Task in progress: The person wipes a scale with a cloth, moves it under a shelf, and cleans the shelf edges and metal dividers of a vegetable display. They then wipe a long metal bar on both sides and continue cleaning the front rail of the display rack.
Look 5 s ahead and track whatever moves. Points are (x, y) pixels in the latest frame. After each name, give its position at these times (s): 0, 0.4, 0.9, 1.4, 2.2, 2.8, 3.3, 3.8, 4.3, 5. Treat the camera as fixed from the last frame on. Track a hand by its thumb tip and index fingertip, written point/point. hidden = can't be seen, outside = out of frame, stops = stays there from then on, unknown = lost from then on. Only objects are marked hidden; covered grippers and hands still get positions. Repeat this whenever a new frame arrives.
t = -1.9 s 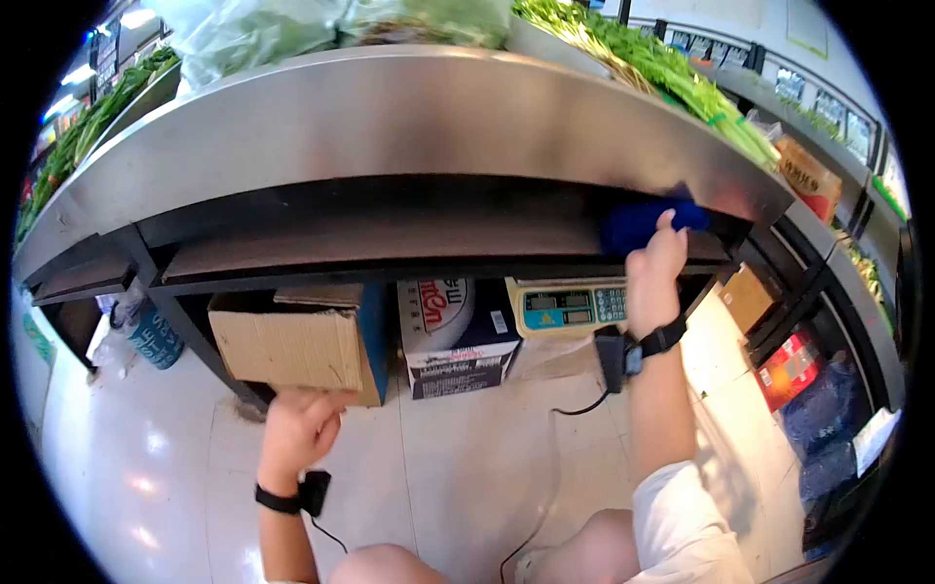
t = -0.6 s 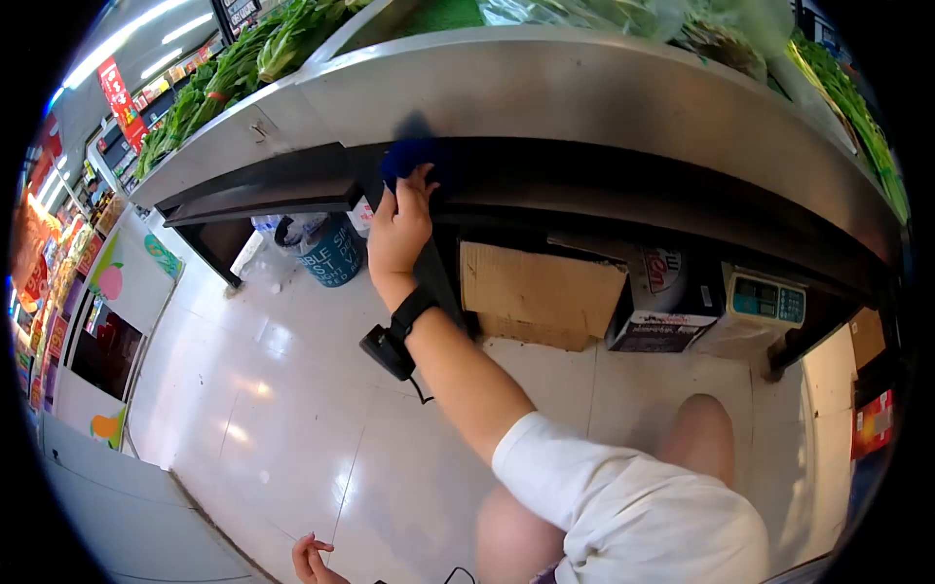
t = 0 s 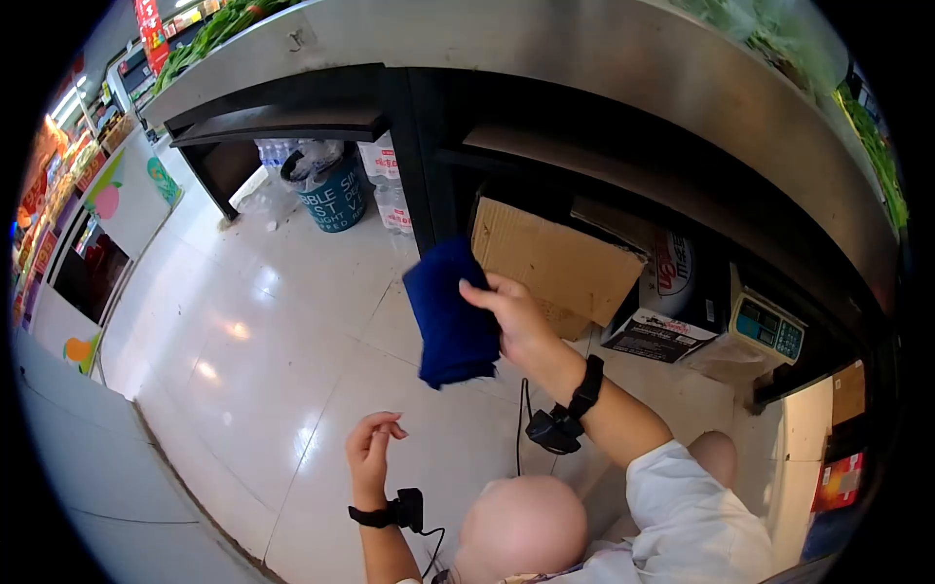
dark blue cloth: (451, 314) (352, 90) (365, 120) (429, 326) (552, 398) (584, 389) (650, 381) (686, 399) (819, 344) hidden
left hand: (383, 428)/(393, 419) (370, 454)/(378, 445) (359, 470)/(365, 461) (388, 469)/(397, 461) (515, 386)/(532, 387) (561, 398)/(560, 374) (586, 388)/(612, 371) (587, 318)/(584, 311) (798, 158)/(792, 137) unknown
right hand: (461, 275)/(448, 267) (373, 121)/(362, 92) (384, 129)/(375, 100) (430, 309)/(435, 295) (570, 393)/(560, 381) (603, 390)/(589, 366) (673, 369)/(641, 361) (705, 393)/(676, 377) (830, 349)/(810, 339) unknown

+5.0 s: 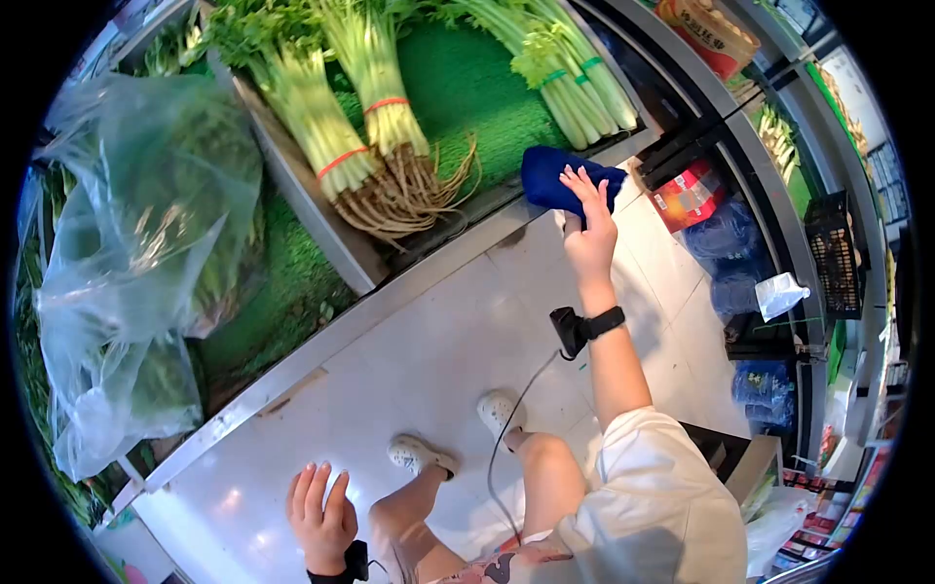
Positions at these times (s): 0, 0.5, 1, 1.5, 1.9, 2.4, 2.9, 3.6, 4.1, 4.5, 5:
dark blue cloth: (570, 181) (314, 385) (584, 185) (594, 181) (659, 141) (646, 155) (641, 158) (650, 238) (658, 131) (641, 149) (558, 200)
left hand: (333, 496)/(343, 479) (329, 532)/(329, 512) (394, 480)/(398, 455) (534, 256)/(537, 214) (526, 242)/(525, 208) (518, 236)/(511, 219) (511, 236)/(508, 217) (555, 273)/(549, 261) outside outside outside
right hand: (581, 219)/(564, 179) (322, 414)/(292, 403) (598, 216)/(585, 183) (601, 214)/(591, 184) (668, 158)/(663, 139) (653, 180)/(647, 159) (650, 182)/(642, 163) (663, 232)/(655, 223) (670, 157)/(663, 125) (644, 169)/(638, 139) (560, 225)/(549, 193)

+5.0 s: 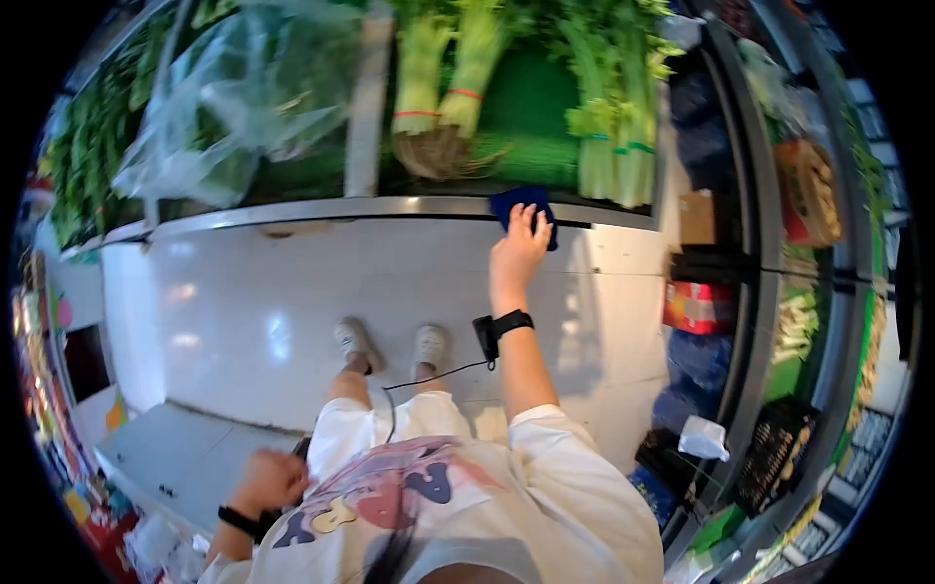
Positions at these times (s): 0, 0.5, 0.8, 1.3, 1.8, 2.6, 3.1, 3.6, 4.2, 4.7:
dark blue cloth: (523, 215) (347, 212) (321, 215) (270, 247) (308, 217) (315, 227) (259, 212) (160, 231) (142, 220) (155, 105)
left hand: (308, 482)/(299, 479) (197, 399)/(202, 383) (158, 385)/(162, 377) (142, 327)/(146, 318) (247, 195)/(259, 188) (367, 159)/(373, 165) (159, 260)/(157, 279) (103, 302)/(106, 321) (91, 291)/(94, 307) (94, 276)/(97, 292)
right hand: (514, 229)/(520, 207) (342, 235)/(332, 204) (322, 240)/(318, 204) (282, 243)/(292, 234) (300, 241)/(297, 209) (293, 245)/(297, 225) (251, 237)/(243, 212) (159, 247)/(150, 233) (139, 229)/(133, 217) (146, 113)/(146, 105)

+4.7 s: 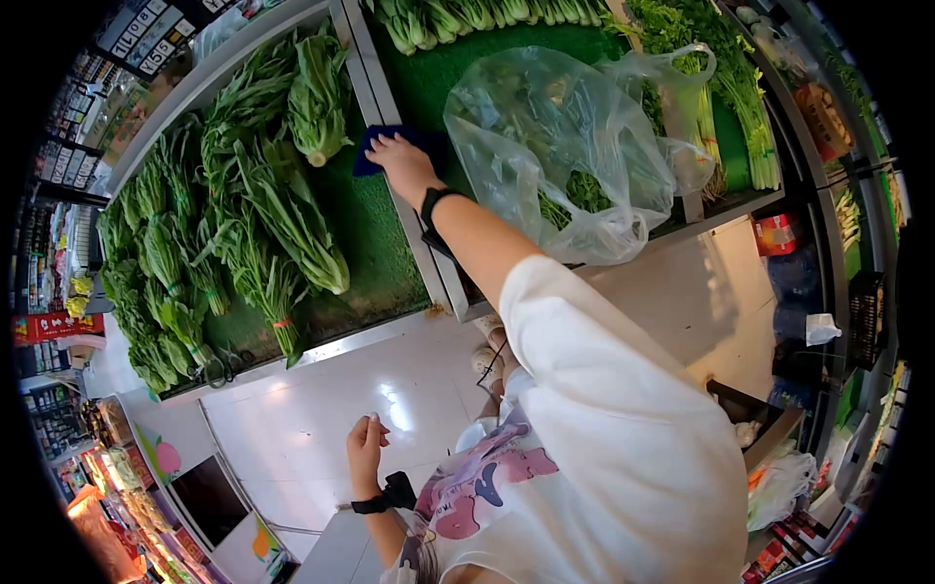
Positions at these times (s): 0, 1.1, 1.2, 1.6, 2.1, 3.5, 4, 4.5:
dark blue cloth: (397, 150) (381, 113) (370, 87) (350, 22) outside (401, 235) (669, 307) (781, 366)
left hand: (373, 414)/(384, 433) (377, 362)/(385, 378) (372, 352)/(380, 369) (362, 282)/(367, 299) (371, 291)/(376, 309) (347, 311)/(359, 327) (531, 286)/(523, 284) unknown
right hand: (382, 161)/(368, 152) (373, 128)/(352, 116) (364, 99)/(344, 89) (331, 26)/(328, 24) outside (406, 213)/(404, 205) (698, 301)/(678, 274) (796, 371)/(791, 357)

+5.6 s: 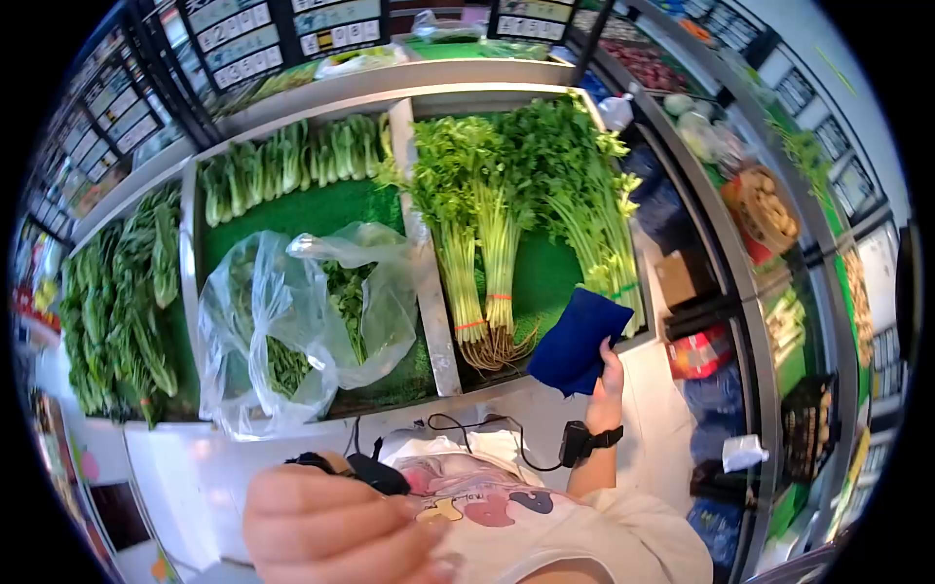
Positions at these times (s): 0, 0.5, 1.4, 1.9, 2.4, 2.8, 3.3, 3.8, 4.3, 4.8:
dark blue cloth: (579, 342) (568, 291) (463, 275) (418, 200) (438, 195) (422, 160) (468, 115) (580, 196) (643, 249) (667, 320)
long metal divider bar: (422, 255) (422, 255) (422, 255) (422, 255) (422, 255) (425, 237) (433, 234) (425, 233) (515, 239) (536, 340)
clear plastic bag of leafy herbs: (359, 299) (359, 299) (325, 304) (346, 302) (353, 290) (353, 298) stops
left hand: (381, 512)/(372, 504) (572, 361)/(588, 352) (315, 323)/(312, 290) (327, 319)/(332, 288) (383, 296)/(382, 273) (419, 255)/(398, 242) (439, 267)/(405, 249) (437, 261)/(406, 242) (476, 304)/(464, 263) (509, 365)/(515, 327)
right hand: (605, 336)/(595, 320) (590, 280)/(575, 268) (474, 257)/(466, 251) (425, 183)/(421, 182) (449, 178)/(446, 174) (433, 135)/(431, 138) (482, 88)/(481, 90) (601, 183)/(599, 174) (663, 241)/(661, 232) (671, 312)/(676, 303)

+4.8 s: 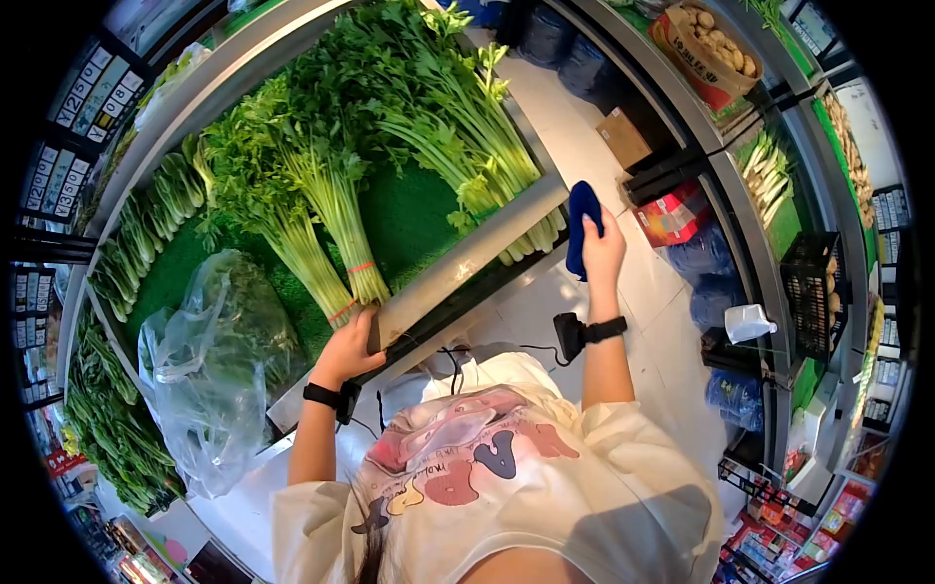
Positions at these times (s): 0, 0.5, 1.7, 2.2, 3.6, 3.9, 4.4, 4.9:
dark blue cloth: (583, 229) (551, 186) (547, 197) (510, 231) (435, 292) (374, 359) (333, 413) (323, 403)
long metal divider bar: (435, 288) (432, 305) (427, 310) (399, 335) (388, 345) (377, 364) (384, 367) (367, 369)
left hand: (381, 353)/(373, 308) (393, 359)/(383, 316) (392, 356)/(369, 325) (349, 404)/(299, 377) (310, 429)/(287, 408) (305, 437)/(282, 419) (315, 437)/(290, 413) (307, 434)/(281, 413)
right hand: (586, 217)/(592, 201) (563, 203)/(555, 176) (546, 217)/(530, 192) (518, 258)/(494, 229) (441, 309)/(422, 288) (385, 380)/(358, 361) (345, 426)/(323, 419) (342, 413)/(315, 408)

